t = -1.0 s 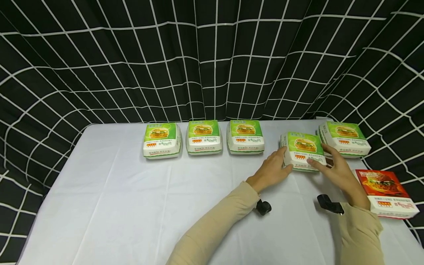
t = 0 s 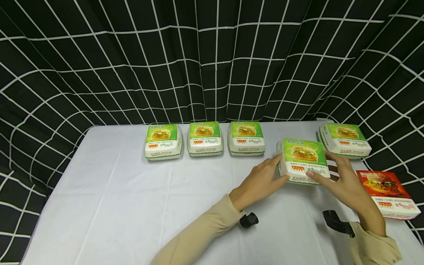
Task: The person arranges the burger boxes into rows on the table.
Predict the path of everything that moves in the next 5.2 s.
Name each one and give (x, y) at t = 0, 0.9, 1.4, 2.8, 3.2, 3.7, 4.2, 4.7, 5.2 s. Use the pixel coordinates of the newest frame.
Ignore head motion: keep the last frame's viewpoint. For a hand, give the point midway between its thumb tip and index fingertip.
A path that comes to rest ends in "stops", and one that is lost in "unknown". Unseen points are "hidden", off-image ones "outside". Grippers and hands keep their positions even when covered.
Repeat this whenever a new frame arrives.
green and white burger box: (304, 160) (278, 166) (263, 170) (215, 183) (201, 186) (184, 186) (169, 184) (160, 181) (157, 179)
left hand: (290, 164) (264, 170) (251, 174) (204, 189) (190, 187) (174, 184) (158, 183) (148, 178) (145, 176)
right hand: (322, 161) (298, 169) (281, 176) (234, 187) (221, 188) (204, 189) (191, 188) (182, 186) (178, 184)

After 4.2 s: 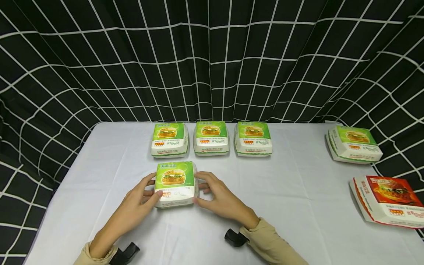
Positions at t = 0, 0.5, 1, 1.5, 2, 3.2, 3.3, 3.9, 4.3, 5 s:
green and white burger box: (176, 183) (167, 180) (164, 178) stops
left hand: (165, 181) (154, 176) (151, 174) (149, 174) (150, 172) (197, 168) (200, 168) (220, 169) (239, 176) (268, 190)
right hand: (197, 188) (188, 185) (184, 183) (187, 182) (196, 178) (242, 166) (248, 167) (277, 161) (295, 158) (340, 158)

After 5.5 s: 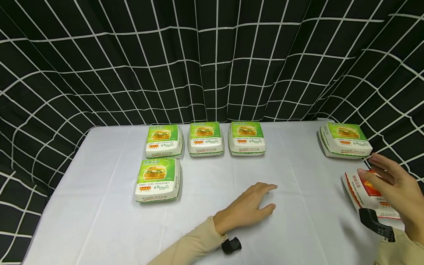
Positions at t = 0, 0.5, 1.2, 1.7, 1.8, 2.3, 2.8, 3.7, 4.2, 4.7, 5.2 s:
red and white burger box: (382, 194) (382, 194) (369, 189) (356, 188) (354, 187) (344, 184) (336, 185) (317, 180) (301, 178) (288, 176) (272, 175)
left hand: (280, 196) (295, 198) (309, 197) (310, 194) (310, 194) (315, 193) (317, 189) (304, 180) (288, 177) (275, 176) (261, 177)
right hand: (371, 161) (395, 170) (391, 179) (379, 179) (377, 179) (365, 174) (355, 175) (338, 172) (321, 172) (307, 170) (290, 172)

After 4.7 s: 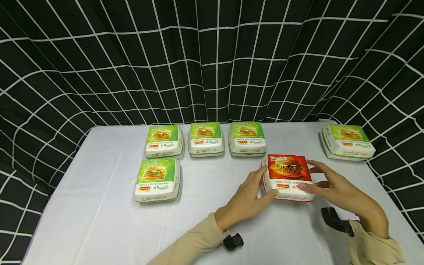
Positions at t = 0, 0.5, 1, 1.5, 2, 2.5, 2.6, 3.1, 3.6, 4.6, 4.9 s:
red and white burger box: (288, 177) (272, 177) (255, 178) (240, 178) (225, 179) (217, 179) (215, 179) (210, 178) (209, 177) stops
left hand: (276, 177) (261, 178) (245, 180) (230, 180) (215, 181) (207, 181) (205, 182) (205, 184) (205, 184) (224, 177) (240, 171)
right hand: (308, 172) (292, 173) (276, 178) (260, 180) (245, 182) (235, 184) (234, 184) (229, 183) (227, 182) (245, 173) (265, 167)

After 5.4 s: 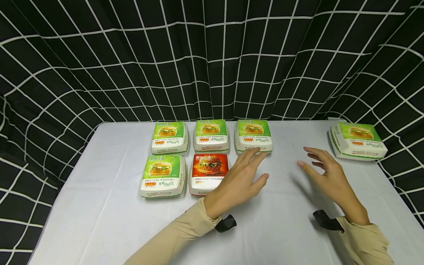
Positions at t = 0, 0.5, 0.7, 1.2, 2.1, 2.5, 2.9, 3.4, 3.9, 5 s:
green and white burger box: (358, 141) (358, 141) (358, 141) (358, 141) (358, 141) (357, 143) (351, 149) (345, 158) (339, 164) (318, 174)
left hand: (272, 164) (289, 160) (294, 161) (308, 162) (321, 160) (322, 159) (322, 160) (324, 164) (324, 170) (305, 178)
right hand: (305, 156) (334, 144) (347, 141) (370, 135) (380, 142) (379, 145) (372, 151) (366, 158) (358, 165) (339, 174)

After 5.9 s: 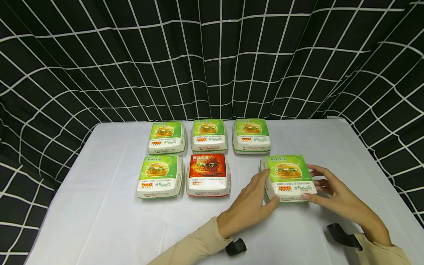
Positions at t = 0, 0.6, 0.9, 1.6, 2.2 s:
green and white burger box: (290, 178) (272, 179) (267, 177) (260, 175) (258, 174)
left hand: (278, 182) (264, 184) (260, 184) (257, 182) (256, 182)
right hand: (310, 180) (292, 183) (286, 181) (279, 180) (278, 180)

